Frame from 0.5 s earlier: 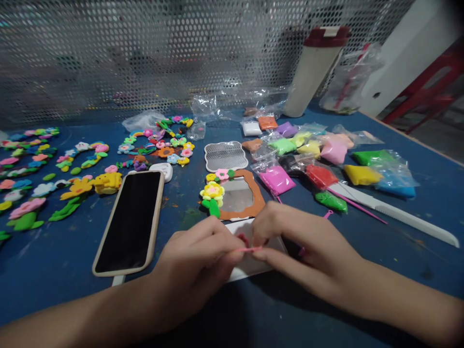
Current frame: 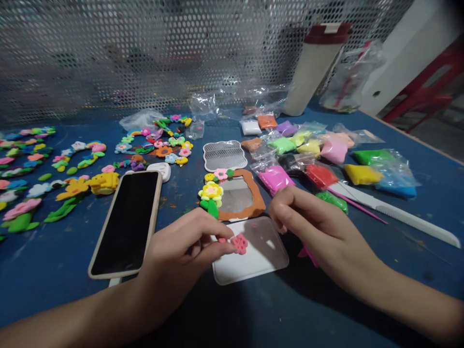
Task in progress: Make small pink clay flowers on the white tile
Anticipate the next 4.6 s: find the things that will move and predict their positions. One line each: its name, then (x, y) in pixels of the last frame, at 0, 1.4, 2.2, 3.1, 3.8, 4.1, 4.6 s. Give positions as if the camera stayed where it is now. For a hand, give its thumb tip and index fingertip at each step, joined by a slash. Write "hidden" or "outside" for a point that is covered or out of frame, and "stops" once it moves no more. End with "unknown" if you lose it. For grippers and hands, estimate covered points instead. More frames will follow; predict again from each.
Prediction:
pink round-tipped sculpting stick: (310, 256) (310, 256) (310, 256) (310, 256) (310, 256) (310, 256) (327, 255)
tiny pink clay petal: hidden (265, 232) (259, 238) hidden (262, 243) stops
left hand: (231, 242)/(231, 245) (227, 239)/(231, 247) (228, 239)/(230, 240) (222, 234)/(232, 235) (222, 233)/(230, 237) (222, 235)/(229, 239) (230, 240)/(231, 257)
right hand: (271, 208)/(278, 230) (258, 235)/(263, 241) (258, 239)/(256, 243) (265, 239)/(256, 249) (323, 186)/(323, 192) (293, 220)/(301, 228) (298, 218)/(291, 217)

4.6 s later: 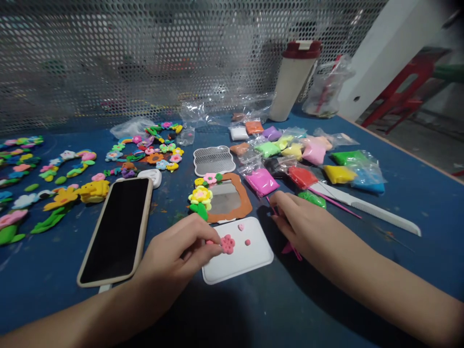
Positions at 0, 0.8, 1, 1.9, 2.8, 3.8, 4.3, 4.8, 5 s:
pink round-tipped sculpting stick: (293, 246) (292, 205) (282, 216) (261, 250) (255, 262) (251, 263) (257, 279) (247, 283) (243, 285)
tiny pink clay petal: (247, 243) (247, 243) (247, 243) (247, 243) (247, 243) (247, 243) (244, 258) (229, 257) (225, 251)
left hand: (215, 240)/(216, 256) (207, 235)/(222, 235) (209, 237)/(220, 237) (211, 239)/(220, 241) (214, 241)/(221, 246) (217, 243)/(229, 245) (214, 241)/(225, 245) (222, 250)/(221, 265) (222, 255)/(218, 272)
right hand: (279, 217)/(273, 216) (289, 213)/(291, 218) (277, 224)/(277, 229) (304, 284)/(267, 276) (270, 295)/(255, 288) (284, 304)/(255, 300) (288, 309)/(258, 306) unknown

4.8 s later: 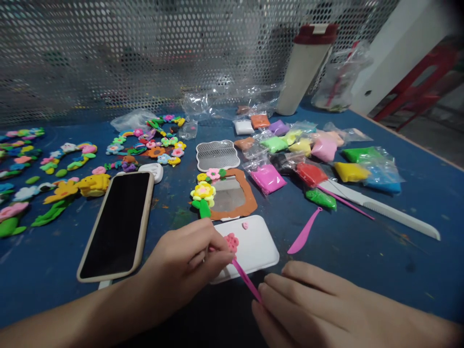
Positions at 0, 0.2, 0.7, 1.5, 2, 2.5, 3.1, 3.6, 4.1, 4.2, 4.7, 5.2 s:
pink round-tipped sculpting stick: (257, 294) (253, 295) (294, 253) hidden hidden hidden hidden hidden hidden hidden hidden hidden
small lump of pink clay: hidden hidden hidden hidden hidden hidden (208, 233) (210, 234) (210, 236) (211, 237) (214, 243) hidden
tiny pink clay petal: (233, 257) (228, 251) (218, 237) (218, 235) (221, 238) (223, 236) (224, 234) hidden hidden hidden hidden hidden
left hand: (226, 251)/(225, 266) (226, 256)/(222, 274) (217, 227)/(213, 247) (215, 228)/(211, 247) (219, 229)/(215, 249) (219, 233)/(217, 252) (229, 243)/(222, 243) (228, 239)/(224, 242) (227, 236)/(225, 247) (228, 237)/(225, 248) (232, 246)/(228, 254) (217, 227)/(217, 246)

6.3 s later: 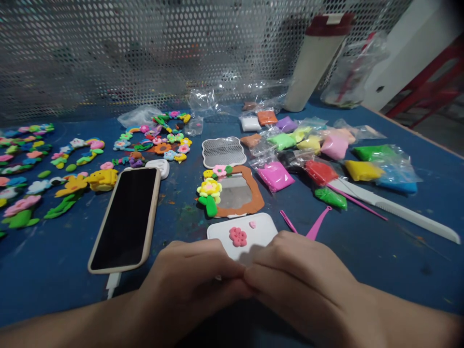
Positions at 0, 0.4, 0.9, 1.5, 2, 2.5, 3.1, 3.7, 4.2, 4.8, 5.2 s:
tiny pink clay petal: hidden (259, 246) (249, 251) (251, 241) (253, 232) (258, 236) (263, 241) (253, 245) (245, 248) hidden hidden
left hand: (246, 281)/(244, 286) (229, 241)/(235, 253) (238, 246)/(241, 253) (240, 251)/(238, 277) (229, 232)/(236, 241) (231, 243)/(238, 246) (230, 246)/(231, 249) (233, 245)/(234, 251) (232, 239)/(229, 248) (234, 249)/(237, 256) (234, 259)/(241, 269)
right hand: (254, 281)/(257, 304) (259, 247)/(259, 256) (252, 248)/(250, 257) (249, 264)/(243, 272) (257, 233)/(245, 238) (252, 236)/(247, 241) (256, 241)/(259, 249) (264, 243)/(256, 253) (263, 252)/(259, 253) (258, 264)/(249, 274) (258, 260)/(254, 274)

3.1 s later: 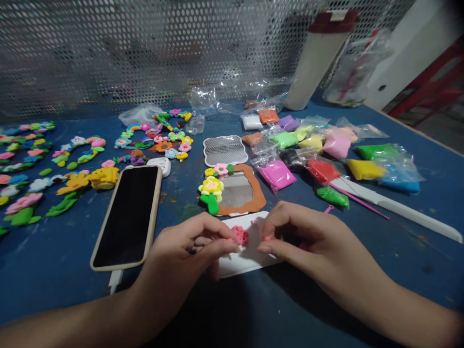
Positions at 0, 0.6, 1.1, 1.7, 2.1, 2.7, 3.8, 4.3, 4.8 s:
tiny pink clay petal: (267, 239) (256, 243) (248, 246) hidden hidden hidden (277, 223) hidden hidden
left hand: (233, 244)/(234, 247) (236, 243)/(237, 249) (235, 237)/(232, 246) (236, 247)/(240, 254) (236, 257)/(244, 267) (239, 262)/(248, 271) (234, 240)/(234, 245) (237, 242)/(238, 248) (239, 243)/(241, 249)
right hand: (259, 239)/(263, 247) (266, 241)/(258, 251) (266, 250)/(262, 251) (261, 262)/(252, 272) (261, 258)/(257, 272) (260, 262)/(251, 273) (273, 226)/(270, 231) (265, 234)/(259, 243) (269, 230)/(262, 243)

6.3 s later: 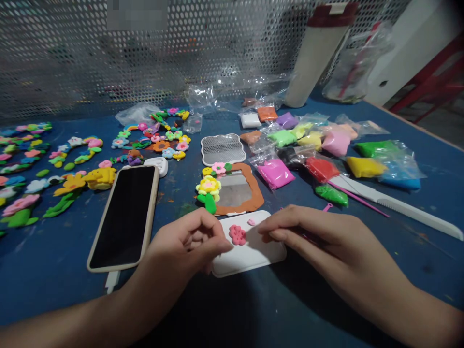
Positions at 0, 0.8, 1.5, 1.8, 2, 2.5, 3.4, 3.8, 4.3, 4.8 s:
pink round-tipped sculpting stick: (309, 248) (309, 248) (309, 248) (309, 248) (311, 249) (282, 211) (276, 235) (276, 236) (278, 232) (260, 246)
tiny pink clay petal: hidden (271, 244) (265, 239) (263, 237) (263, 237) (263, 237) (263, 237) (263, 237) (263, 234) (241, 248)
left hand: (229, 236)/(223, 248) (231, 244)/(229, 257) (235, 242)/(232, 247) (233, 241)/(232, 243) (236, 241)/(233, 244) (230, 239)/(225, 249) (234, 234)/(226, 247) (234, 235)/(225, 248) (225, 229)/(238, 235) (240, 251)/(237, 262)
right hand: (274, 234)/(268, 244) (269, 243)/(267, 253) (266, 246)/(257, 243) (295, 216)/(301, 223) (303, 235)/(314, 240) (287, 215)/(290, 228) (281, 231)/(297, 246) (281, 231)/(297, 247) (285, 227)/(294, 244) (273, 242)/(275, 256)

